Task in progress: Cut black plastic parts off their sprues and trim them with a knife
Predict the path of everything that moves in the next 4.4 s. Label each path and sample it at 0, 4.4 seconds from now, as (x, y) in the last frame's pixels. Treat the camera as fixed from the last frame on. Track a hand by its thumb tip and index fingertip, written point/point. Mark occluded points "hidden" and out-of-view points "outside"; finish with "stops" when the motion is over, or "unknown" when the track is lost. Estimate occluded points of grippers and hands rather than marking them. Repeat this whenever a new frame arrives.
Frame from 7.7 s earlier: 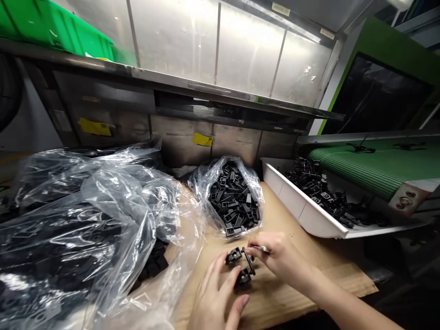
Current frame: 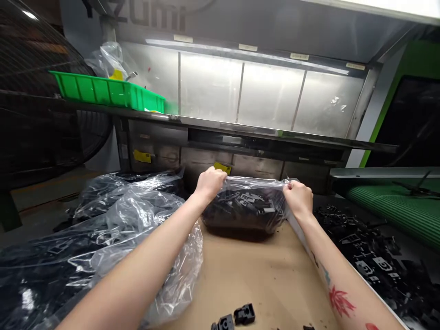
small clear bag of black levers: (244, 208) (249, 225)
large clear bag of black buckles: (107, 259) (106, 284)
left hand: (226, 187)/(227, 182) (6, 226)/(15, 222)
right hand: (283, 197)/(286, 193) (177, 222)/(179, 219)

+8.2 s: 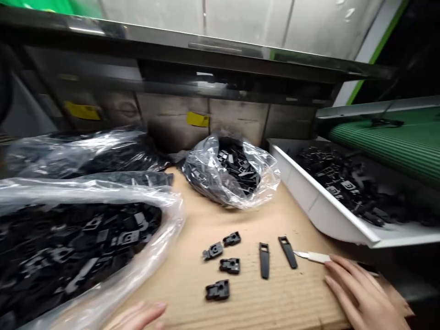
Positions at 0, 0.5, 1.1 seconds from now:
black plastic buckle: (217, 291) (217, 289) (213, 270)
flat black plastic lever: (265, 260) (265, 260) (272, 253)
right hand: (331, 283)/(325, 258) (329, 270)/(324, 255) (318, 270)/(309, 254)

